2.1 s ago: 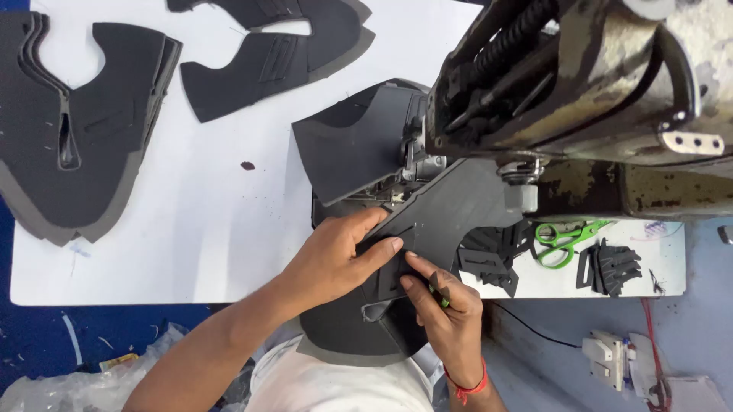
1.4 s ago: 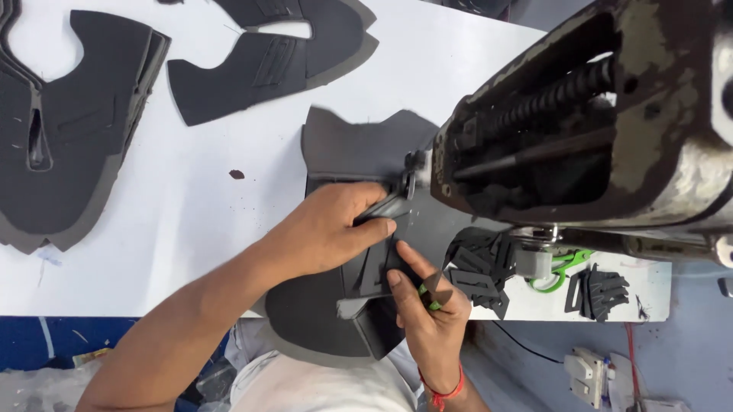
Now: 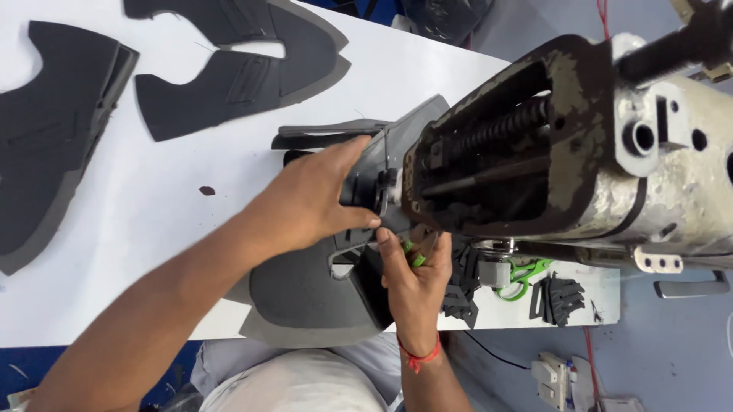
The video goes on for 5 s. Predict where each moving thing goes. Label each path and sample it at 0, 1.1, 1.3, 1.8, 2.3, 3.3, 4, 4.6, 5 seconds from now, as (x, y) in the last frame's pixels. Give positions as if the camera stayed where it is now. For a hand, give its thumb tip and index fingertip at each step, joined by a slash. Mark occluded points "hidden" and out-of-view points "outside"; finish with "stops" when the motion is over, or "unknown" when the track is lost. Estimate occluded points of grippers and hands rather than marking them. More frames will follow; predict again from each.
black shoe upper with grey edge: (326, 134) (326, 134) (326, 134) (252, 177) (33, 169) hidden hidden hidden hidden
black shoe upper with grey edge: (341, 250) (355, 196) (354, 215) (354, 215) (354, 215) (367, 241) (357, 233) (361, 217) (331, 246)
green thread snips: (417, 250) (386, 366) (376, 338) (350, 320) (276, 236) (392, 312) (435, 266) (428, 244) (480, 304)
small black slotted patch: (369, 206) (342, 171) (342, 192) (342, 192) (342, 192) hidden (364, 225) (371, 190) (362, 245)
left hand: (373, 225)/(359, 135) (350, 200)/(330, 196) (318, 221)/(295, 229) (288, 129)/(291, 84) (193, 215)/(202, 180) (356, 215)/(344, 143) (379, 252)/(349, 195) (360, 187)/(345, 150) (379, 302)/(361, 336)
right hand: (385, 234)/(405, 224) (358, 359)/(359, 349) (352, 343)/(350, 334) (351, 319)/(340, 319) (280, 251)/(277, 237) (373, 298)/(395, 257) (408, 253)/(413, 248) (403, 229)/(399, 228) (468, 277)/(476, 265)

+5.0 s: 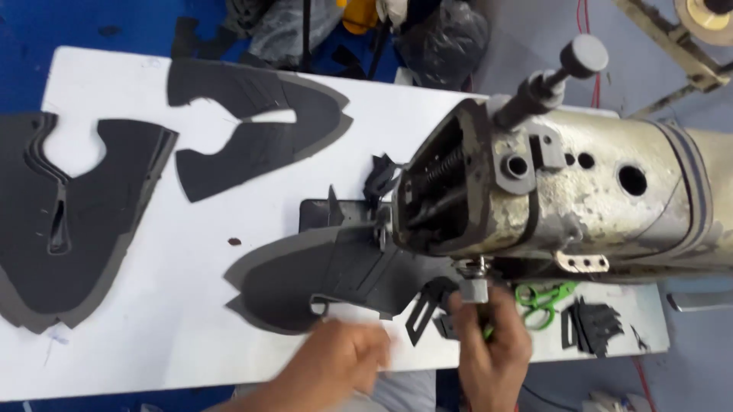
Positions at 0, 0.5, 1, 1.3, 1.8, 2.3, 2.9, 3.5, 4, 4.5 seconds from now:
black shoe upper with grey edge: (338, 275) (356, 278) (365, 273) (365, 279) (354, 255) (372, 243) (389, 243) (390, 238) (374, 242) (360, 226)
green thread snips: (487, 325) (436, 296) (442, 287) (442, 281) (442, 268) hidden hidden (474, 301) (408, 316) (439, 275)
small black slotted patch: (366, 272) (379, 275) (385, 264) (386, 257) (381, 225) hidden hidden hidden (384, 261) (382, 247)
left hand: (383, 325)/(370, 360) (367, 287)/(356, 235) (363, 276)/(354, 224) (366, 264)/(354, 213) (363, 233)/(368, 186) (382, 215)/(384, 190) (390, 274)/(381, 264) (382, 259)/(371, 249) (364, 276)/(341, 220) (359, 259)/(344, 197)
right hand: (473, 298)/(480, 287) (407, 289)/(422, 258) (417, 281)/(427, 258) (415, 273)/(416, 260) (431, 268)/(422, 256) (490, 261)/(480, 231) (451, 285)/(461, 283) (440, 285)/(449, 281) (375, 315)/(384, 287) (416, 259)/(418, 259)

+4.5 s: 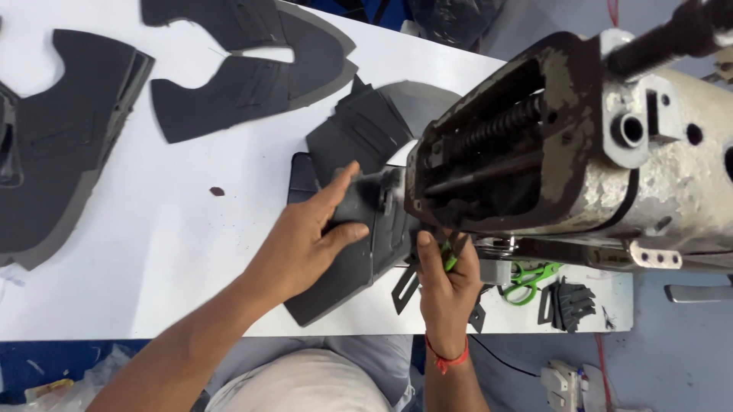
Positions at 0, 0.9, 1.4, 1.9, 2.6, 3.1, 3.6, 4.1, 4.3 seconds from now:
black shoe upper with grey edge: (366, 195) (368, 147) (364, 174) stops
black shoe upper with grey edge: (52, 154) (52, 154) (52, 154) (52, 154) (52, 154) (34, 148) (21, 192) outside outside
green thread snips: (449, 254) (384, 270) (376, 281) (409, 286) (354, 343) (394, 325) (392, 327) (531, 376) (513, 373)
small black slotted patch: (389, 220) (395, 155) (406, 160) stops
small black slotted patch: hidden hidden hidden hidden (326, 340) (367, 317) (371, 323) (528, 351) (632, 398)
left hand: (368, 232)/(355, 161) (356, 202)/(341, 147) unknown
right hand: (426, 235)/(427, 235) (366, 269)/(380, 257) (361, 282)/(373, 271) (394, 285)/(407, 269) (329, 347)/(323, 345) (372, 328)/(369, 317) (369, 330)/(371, 324) (513, 356)/(512, 352) (636, 397)/(618, 394)

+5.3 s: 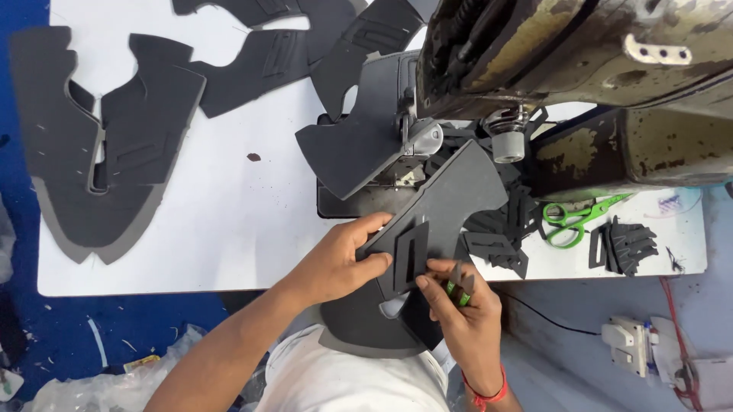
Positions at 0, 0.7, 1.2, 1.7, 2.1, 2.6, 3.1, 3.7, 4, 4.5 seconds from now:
black shoe upper with grey edge: (410, 261) (398, 244) (398, 242) (401, 239) (381, 217) (361, 189) (355, 165) (349, 163) (352, 148) (362, 108)
green thread snips: (459, 286) (464, 275) (463, 271) (448, 280) (441, 265) (431, 228) (435, 190) (432, 185) (433, 175) (564, 244)
small black slotted patch: (410, 256) (395, 250) (395, 250) (398, 258) (387, 237) (376, 211) (376, 177) (379, 164) (380, 142) (357, 125)
left hand: (389, 259)/(397, 221) (393, 248)/(393, 233) (392, 248)/(389, 225) (400, 249)/(384, 215) (390, 205)/(377, 190) (380, 165)/(366, 167) (375, 139)/(368, 121) (389, 151)/(364, 99) (386, 143)/(369, 68) (373, 147)/(365, 124)
right hand: (424, 281)/(431, 267) (439, 267)/(431, 256) (434, 266)/(425, 258) (415, 280)/(412, 254) (406, 261)/(403, 233) (393, 225)/(393, 198) (395, 188)/(393, 171) (396, 182)/(415, 168) (401, 164)/(415, 153) (527, 205)/(556, 206)

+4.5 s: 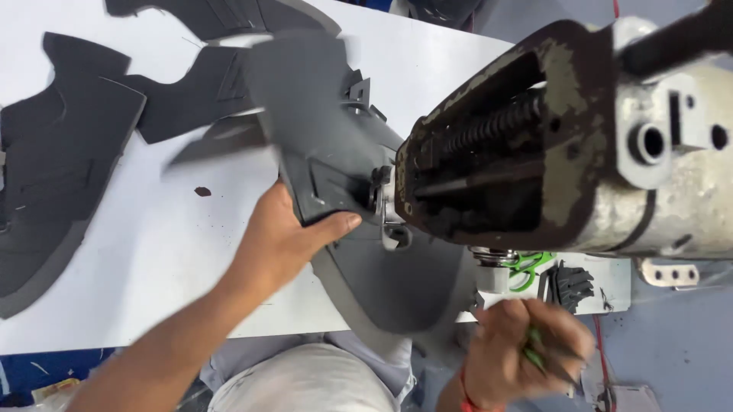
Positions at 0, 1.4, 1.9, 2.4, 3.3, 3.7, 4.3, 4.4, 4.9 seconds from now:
black shoe upper with grey edge: (223, 140) (239, 188) (68, 137) (54, 116) outside hidden hidden hidden hidden
black shoe upper with grey edge: (349, 200) (345, 239) (345, 239) (345, 239) (350, 247) (346, 264) (350, 228) (353, 219) (311, 235)
green thread snips: (541, 353) hidden (271, 237) (251, 230) (435, 306) (431, 288) (423, 270) (423, 267) (516, 318)
small black slotted patch: (338, 185) (340, 198) (340, 198) (340, 198) (359, 236) (360, 245) (362, 203) (363, 195) (357, 239)
left hand: (355, 225)/(348, 190) (293, 129)/(304, 113) (214, 212)/(224, 192) (216, 226)/(226, 201) (343, 231)/(328, 176) (368, 281)/(351, 206) (372, 240)/(351, 170) (367, 230)/(350, 159) (357, 296)/(331, 313)
right hand: (508, 302)/(536, 309) (363, 335)/(345, 328) (270, 257)/(264, 254) (265, 229)/(243, 251) (410, 292)/(436, 249) (403, 277)/(433, 236) (395, 257)/(407, 238) (394, 254)/(405, 246) (479, 290)/(490, 278)

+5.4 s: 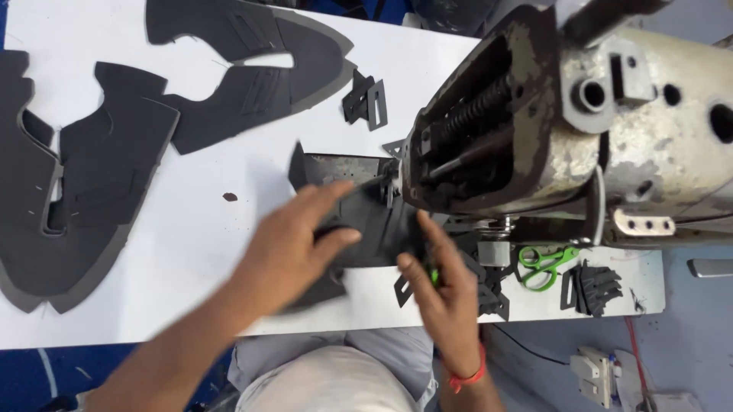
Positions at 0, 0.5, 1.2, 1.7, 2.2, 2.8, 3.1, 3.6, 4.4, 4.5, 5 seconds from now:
black shoe upper with grey edge: (357, 229) (365, 236) (364, 204) (360, 190) (381, 206) (373, 203) (370, 186) (367, 158) (351, 177) stops
green thread snips: (433, 268) (454, 240) hidden hidden (456, 277) (454, 261) (452, 242) (457, 235) hidden hidden hidden
small black slotted patch: (387, 223) (397, 218) (394, 164) (400, 194) (406, 225) (394, 225) (399, 207) (398, 151) (367, 139) stops
left hand: (359, 233)/(347, 179) (369, 237)/(353, 180) (372, 180)/(370, 128) (389, 149)/(402, 124) (376, 241)/(368, 210) (356, 230)/(354, 181) (359, 214)/(358, 161) (360, 180)/(362, 135) (289, 222)/(281, 204) (280, 252)/(271, 233) (286, 249)/(282, 237)
right hand: (404, 257)/(421, 216) (426, 233)/(428, 229) (439, 225)/(431, 218) (482, 216)/(487, 205) (423, 265)/(441, 236) (425, 251)/(437, 230) (426, 226)/(432, 226) (441, 225)/(435, 223) (423, 175)/(427, 173) (413, 173)/(416, 171) (422, 196)/(422, 196)

